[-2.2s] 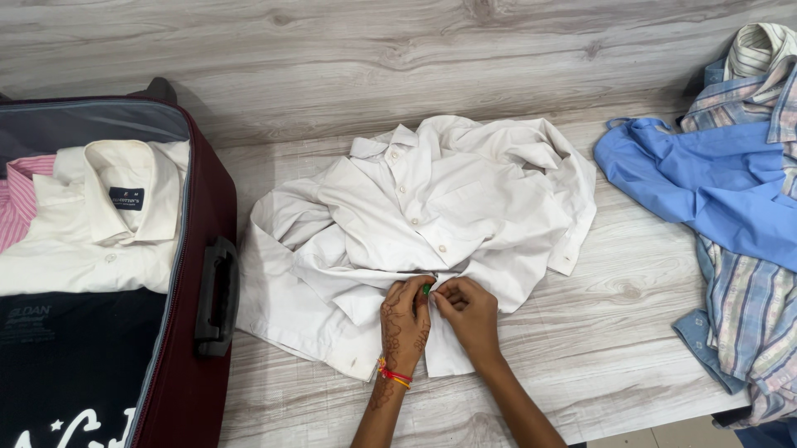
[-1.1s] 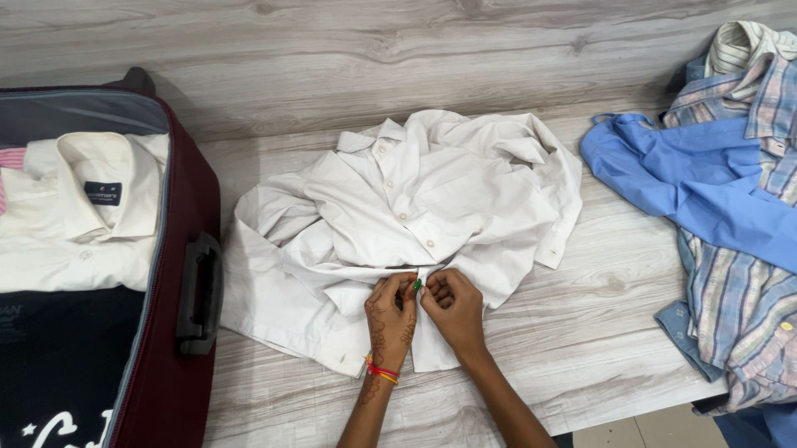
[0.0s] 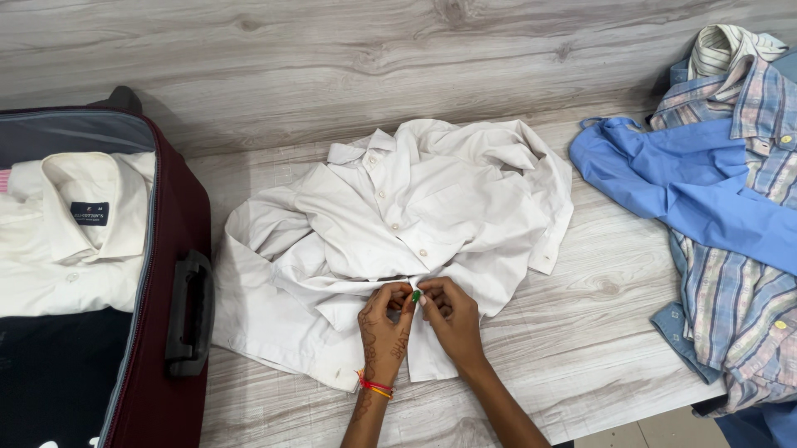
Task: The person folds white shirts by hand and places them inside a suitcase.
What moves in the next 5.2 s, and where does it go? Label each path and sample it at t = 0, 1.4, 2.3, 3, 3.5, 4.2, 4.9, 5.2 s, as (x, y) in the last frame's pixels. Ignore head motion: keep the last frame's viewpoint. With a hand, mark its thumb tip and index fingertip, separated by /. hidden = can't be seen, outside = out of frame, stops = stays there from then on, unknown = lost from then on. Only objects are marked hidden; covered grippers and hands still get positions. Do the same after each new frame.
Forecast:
crumpled white button-up shirt: (400, 240) (404, 239) (418, 224) (437, 219) (432, 221) (432, 218) stops
left hand: (416, 296)/(410, 290) (409, 293)/(406, 286) (367, 335)/(362, 310) (343, 370)/(357, 349) (356, 379)/(314, 371) (389, 345)/(376, 347) (413, 340)/(403, 332) (408, 333)/(397, 331)
right hand: (421, 298)/(421, 288) (425, 288)/(424, 290) (455, 292)/(459, 253) (401, 370)/(393, 339) (390, 322)/(395, 315) (387, 336)/(384, 318) (403, 311)/(394, 309) (398, 316)/(396, 314)

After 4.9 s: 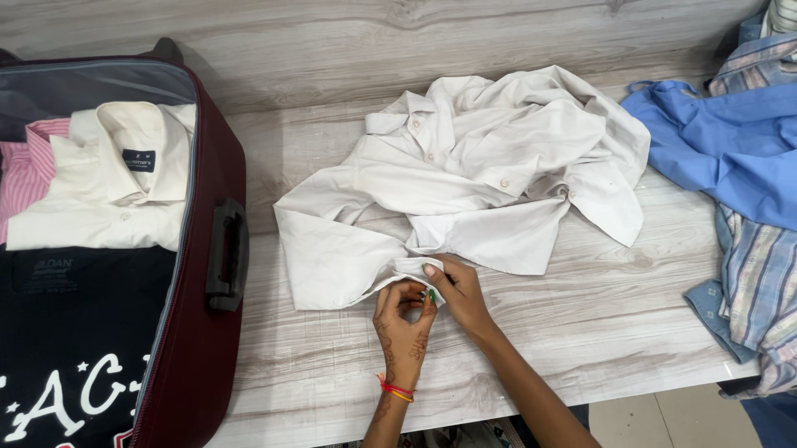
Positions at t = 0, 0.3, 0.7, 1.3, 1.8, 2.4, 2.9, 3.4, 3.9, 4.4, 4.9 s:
left hand: (435, 297)/(425, 289) (430, 290)/(419, 288) (437, 295)/(419, 299) (424, 297)/(410, 274) (417, 309)/(404, 303) (404, 293)/(403, 291) (401, 292)/(400, 292) (415, 299)/(406, 294) (408, 296)/(401, 292) (405, 296)/(401, 288) (413, 292)/(402, 293)
right hand: (426, 269)/(418, 268) (421, 274)/(419, 273) (419, 275)/(423, 270) (428, 275)/(426, 268) (424, 272)/(427, 264) (418, 285)/(414, 275) (413, 295)/(409, 282) (414, 301)/(418, 287) (412, 303)/(418, 285) (417, 300)/(416, 282) (410, 301)/(420, 288)

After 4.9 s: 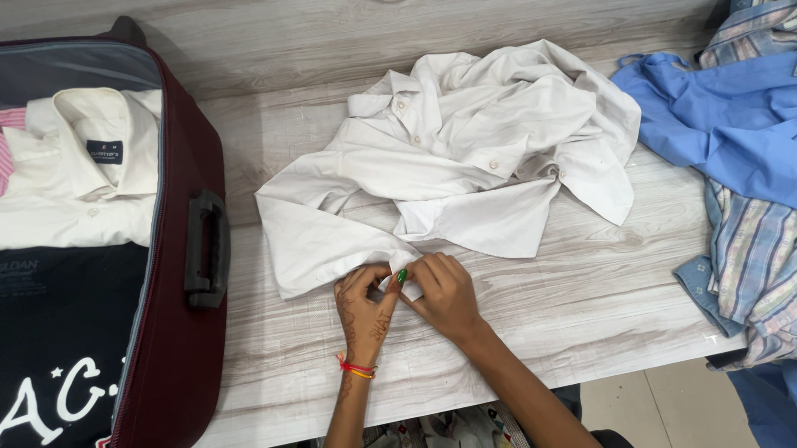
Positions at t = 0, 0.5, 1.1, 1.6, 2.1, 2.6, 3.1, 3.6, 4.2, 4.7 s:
left hand: (402, 279)/(392, 281) (396, 279)/(389, 279) (383, 275)/(381, 273) (382, 273)/(379, 273) (403, 283)/(394, 274) (401, 280)/(391, 277) (401, 282)/(400, 270) (402, 278)/(407, 265) (416, 280)/(405, 274) (407, 277)/(401, 278)
right hand: (400, 288)/(410, 275) (409, 280)/(410, 267) (397, 284)/(400, 281) (403, 287)/(401, 284) (413, 276)/(408, 264) (410, 273)/(404, 263) (418, 268)/(411, 266) (420, 275)/(417, 264) (419, 282)/(421, 270) (417, 276)/(419, 267)

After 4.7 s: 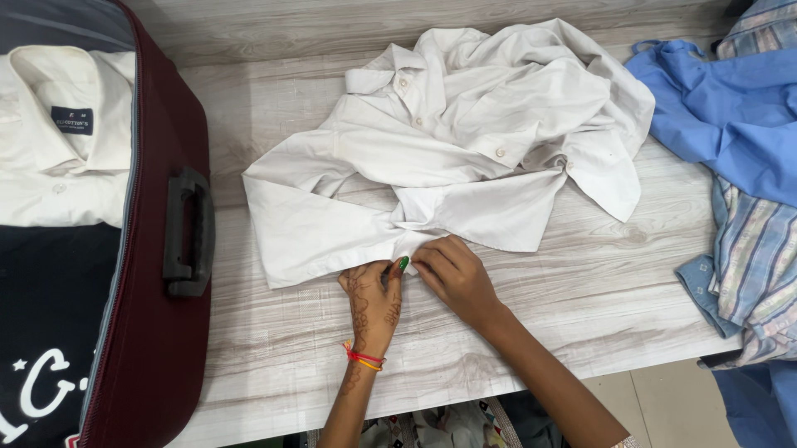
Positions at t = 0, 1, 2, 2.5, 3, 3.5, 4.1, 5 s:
left hand: (403, 265)/(396, 266) (403, 259)/(399, 253) (394, 261)/(388, 256) (399, 267)/(392, 259) (378, 267)/(384, 264) (367, 268)/(376, 262) (365, 262)/(373, 255) (376, 257)/(370, 248)
right hand: (415, 266)/(418, 257) (420, 253)/(417, 252) (408, 260)/(410, 254) (406, 267)/(413, 257) (405, 268)/(411, 250) (427, 263)/(440, 238) (411, 277)/(422, 264) (418, 272)/(413, 263)

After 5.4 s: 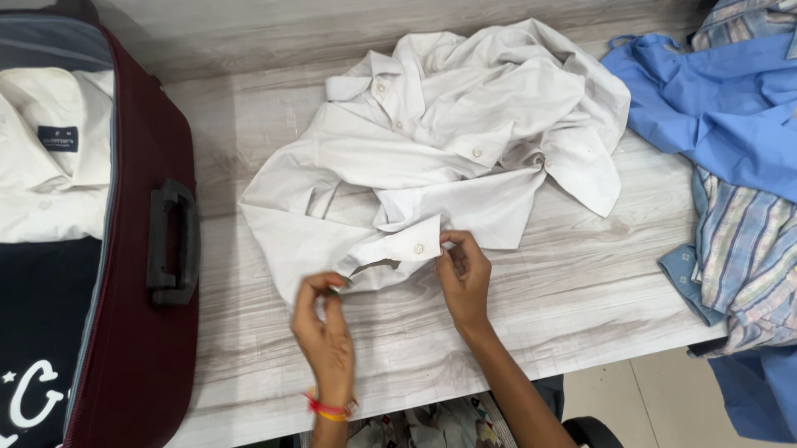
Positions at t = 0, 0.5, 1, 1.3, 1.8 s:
left hand: (336, 289)/(345, 274) (412, 296)/(421, 265) (424, 328)/(430, 277) (447, 312)/(444, 279) (411, 275)/(391, 245)
right hand: (436, 251)/(437, 240) (428, 286)/(437, 264) (420, 299)/(425, 275) (457, 289)/(459, 275) (468, 287)/(473, 266)

